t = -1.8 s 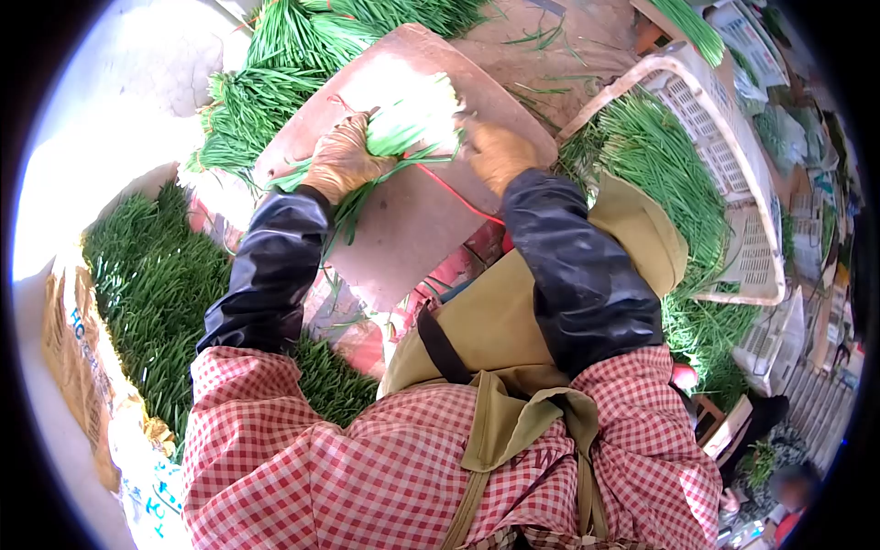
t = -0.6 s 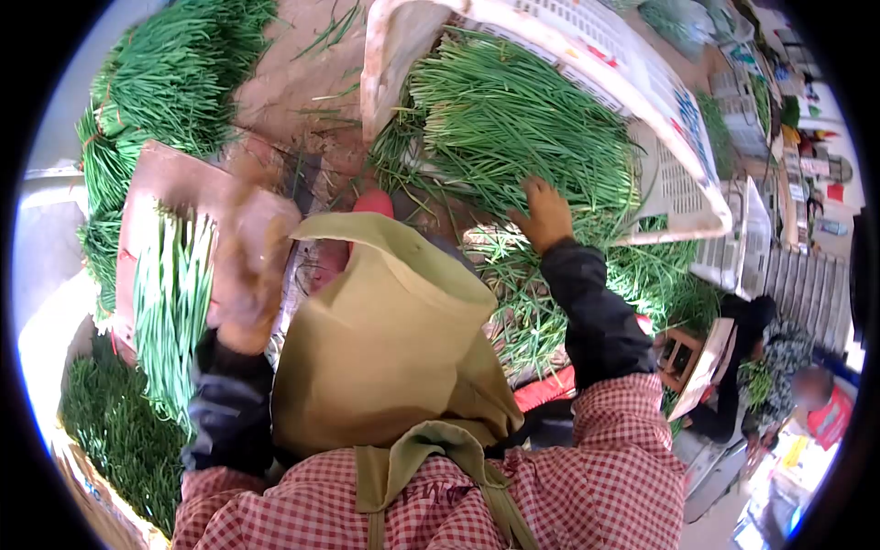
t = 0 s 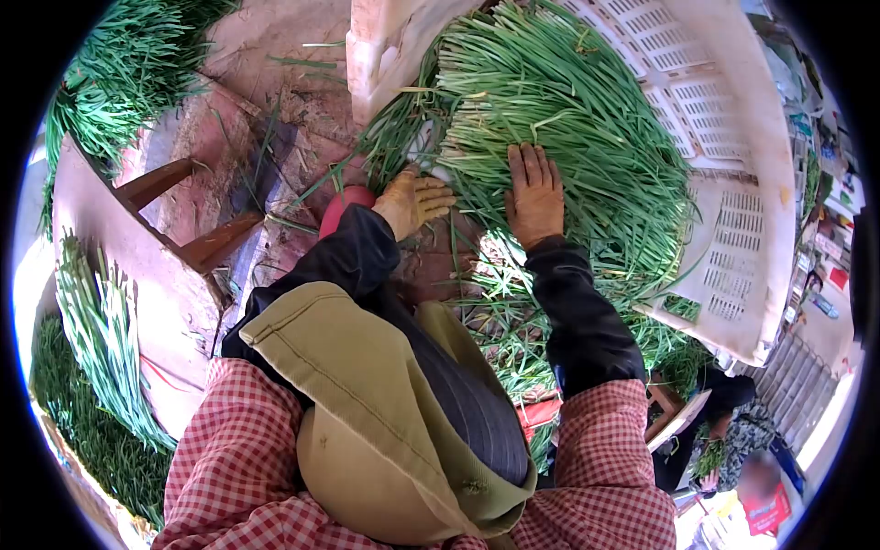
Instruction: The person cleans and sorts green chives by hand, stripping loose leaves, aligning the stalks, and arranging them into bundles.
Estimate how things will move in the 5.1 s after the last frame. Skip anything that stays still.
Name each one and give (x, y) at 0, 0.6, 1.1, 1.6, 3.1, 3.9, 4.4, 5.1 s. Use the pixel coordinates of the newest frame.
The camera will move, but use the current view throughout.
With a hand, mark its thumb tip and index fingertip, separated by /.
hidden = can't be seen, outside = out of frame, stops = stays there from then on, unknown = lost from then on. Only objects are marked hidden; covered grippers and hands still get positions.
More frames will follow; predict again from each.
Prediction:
large bunch of leafy chives: hidden (514, 114) (533, 152) (531, 151) (532, 154) (527, 161) (511, 143) (514, 160)
left hand: (411, 165)/(441, 183) (395, 145)/(427, 161) (443, 117)/(471, 112) (425, 146)/(451, 157) (455, 131)/(475, 131) (445, 145)/(477, 149) (433, 128)/(466, 138) (413, 134)/(452, 158)
right hand: (507, 191)/(514, 146) (532, 135)/(537, 93) (546, 165)/(559, 129) (538, 169)/(531, 104) (555, 106)/(556, 88) (486, 154)/(492, 128) (475, 166)/(469, 102) (508, 175)/(509, 134)

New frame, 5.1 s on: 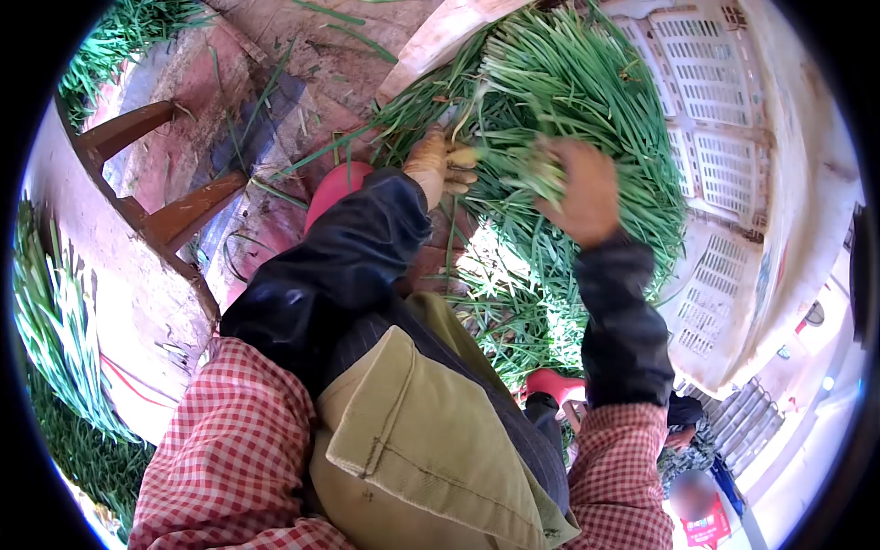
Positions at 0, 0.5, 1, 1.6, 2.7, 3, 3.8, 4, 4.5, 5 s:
large bunch of leafy chives: (550, 176) (580, 214) (575, 204) (589, 231) (591, 534) (564, 519) (497, 502) (488, 478) (475, 474) (470, 452)
left hand: (436, 118)/(469, 151) (530, 131)/(543, 130) (544, 134)/(577, 168) (446, 67)/(489, 52) outside outside/(603, 539) (519, 463)/(520, 472) (498, 442)/(504, 455) (510, 473)/(505, 467) (483, 441)/(485, 445)
right hand: (539, 189)/(552, 149) (571, 238)/(596, 200) (544, 225)/(560, 148) (455, 238)/(487, 165) (687, 507)/(702, 478) (668, 493)/(674, 452) (526, 481)/(500, 475) (498, 458)/(474, 457) (462, 474)/(468, 458) (552, 470)/(530, 464)

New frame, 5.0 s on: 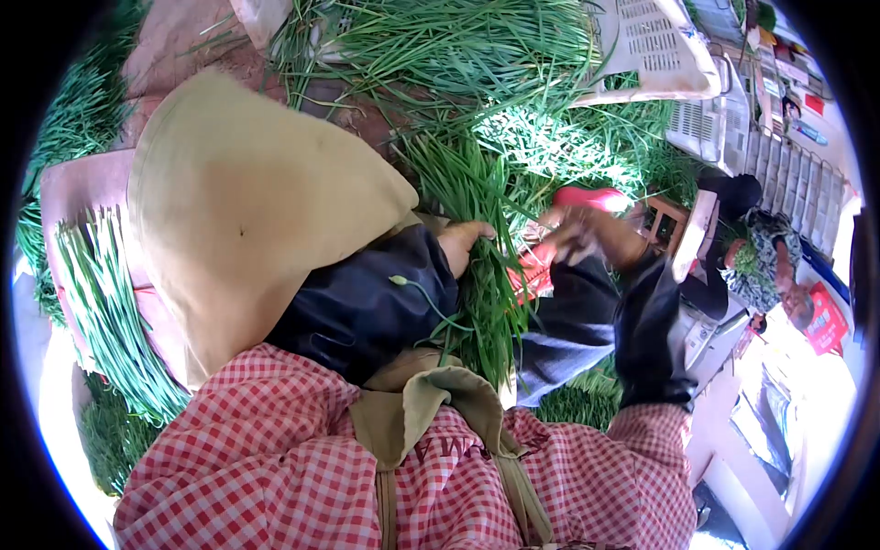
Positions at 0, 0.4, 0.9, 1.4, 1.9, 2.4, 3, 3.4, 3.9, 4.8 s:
large bunch of leafy chives: (484, 247) (484, 243) (491, 264) (494, 274) (514, 226) (473, 229) (503, 267) (396, 328) (366, 304) (406, 330)
left hand: (489, 228)/(495, 233) (504, 237)/(500, 242) (504, 236)/(508, 247) (508, 251)/(511, 257) (522, 235)/(519, 236) (503, 248)/(493, 254) (418, 341)/(434, 252) (238, 434)/(289, 353) (235, 397)/(262, 387) (242, 418)/(284, 376)
right hand: (566, 209)/(546, 223) (467, 123)/(472, 116) (501, 324)/(501, 289) (554, 180)/(525, 198) (529, 211)/(506, 197) (470, 197)/(458, 182) (567, 192)/(553, 178) (540, 189)/(536, 202) (502, 188)/(501, 175) (543, 201)/(500, 164)

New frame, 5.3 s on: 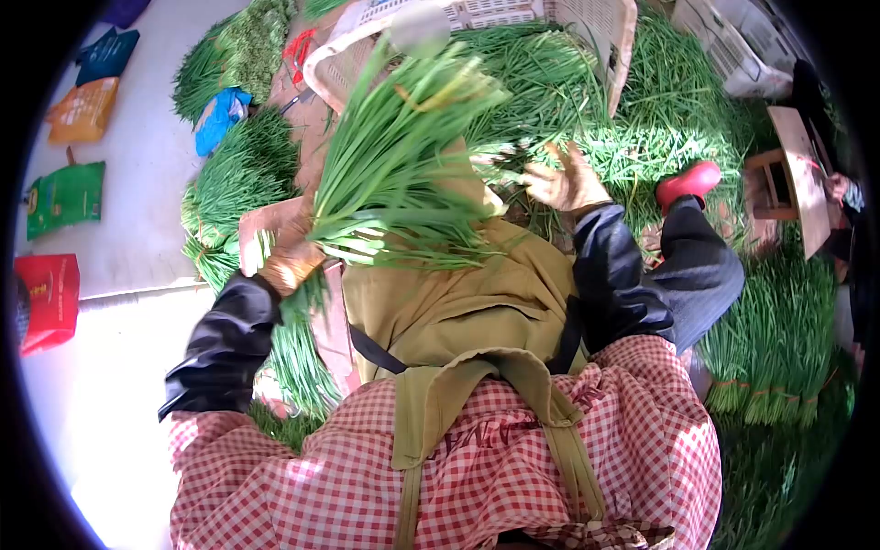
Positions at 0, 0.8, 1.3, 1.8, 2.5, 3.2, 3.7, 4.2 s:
large bunch of leafy chives: (392, 172) (406, 176) (400, 180) (394, 189) (405, 170) (392, 169) (365, 204) (358, 218)
left hand: (342, 234)/(339, 185) (333, 214)/(341, 192) (344, 229)/(337, 191) (340, 224)/(330, 188) (338, 231)/(342, 203) (328, 248)/(340, 236) (306, 277)/(314, 267) (289, 315)/(300, 306)
right hand: (571, 140)/(540, 149) (557, 121)/(502, 113) (613, 142)/(613, 138) (475, 182)/(447, 137) (540, 123)/(526, 121) (527, 108)/(496, 132) (524, 121)/(517, 107) (491, 138)/(480, 147)

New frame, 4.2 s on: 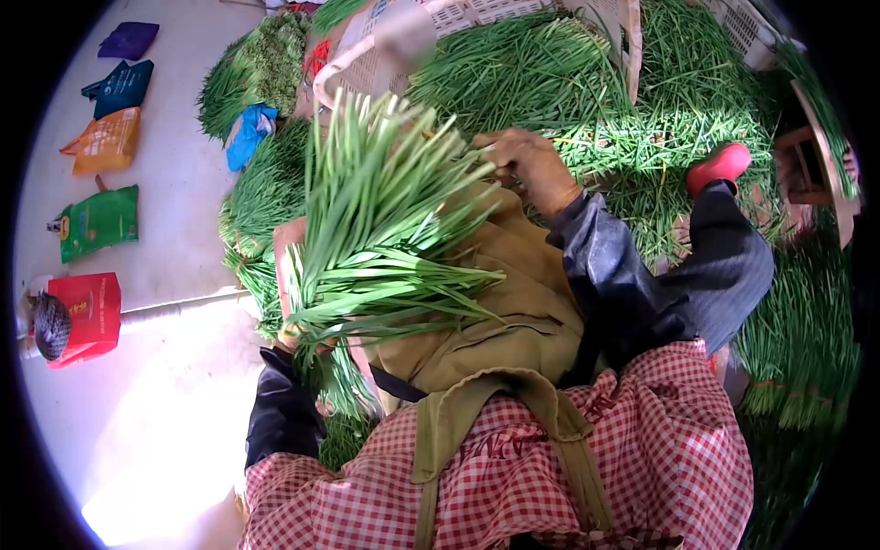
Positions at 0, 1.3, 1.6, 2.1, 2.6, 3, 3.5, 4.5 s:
left hand: (320, 324)/(330, 314) (337, 304)/(345, 293) (348, 303)/(357, 292) (346, 304)/(356, 292) (347, 305)/(357, 294) (349, 306)/(359, 294) (349, 302)/(358, 290) (347, 315)/(355, 302)
right hand: (500, 141)/(490, 152) (459, 183)/(442, 176) (585, 119)/(583, 125) (467, 138)/(462, 149) (439, 126)/(434, 126) (451, 132)/(453, 132) (474, 144)/(467, 139) (468, 112)/(475, 139)

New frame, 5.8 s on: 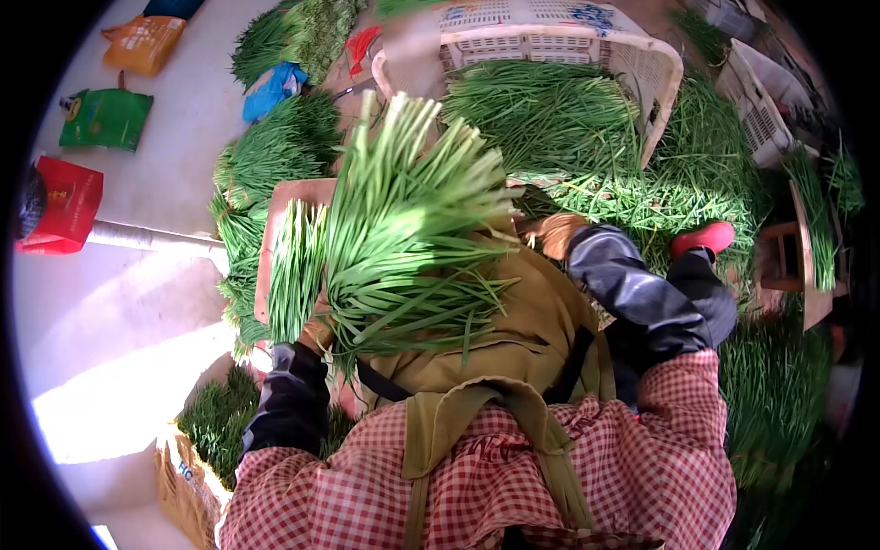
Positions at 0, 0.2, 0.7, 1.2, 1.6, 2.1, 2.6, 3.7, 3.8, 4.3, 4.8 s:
large bunch of leafy chives: (406, 231) (399, 227) (397, 235) (405, 234) (393, 240) (388, 234) (388, 231) (523, 109) (584, 57) (432, 233) (428, 242)
left hand: (343, 299)/(347, 279) (341, 295)/(346, 281) (346, 308)/(349, 291) (345, 304)/(350, 288) (344, 311)/(349, 296) (332, 314)/(340, 301) (328, 311)/(335, 301) (440, 55)/(471, 30) outside (318, 253)/(351, 213) (330, 288)/(360, 263)
right hand: (551, 244)/(541, 238) (565, 131)/(565, 135) (487, 196)/(485, 186) (497, 117)/(492, 124) (495, 187)/(500, 180) (463, 185)/(463, 169) (461, 172)/(467, 169) (594, 198)/(591, 206) (590, 210)/(583, 219) (542, 156)/(525, 156) (531, 170)/(534, 124)

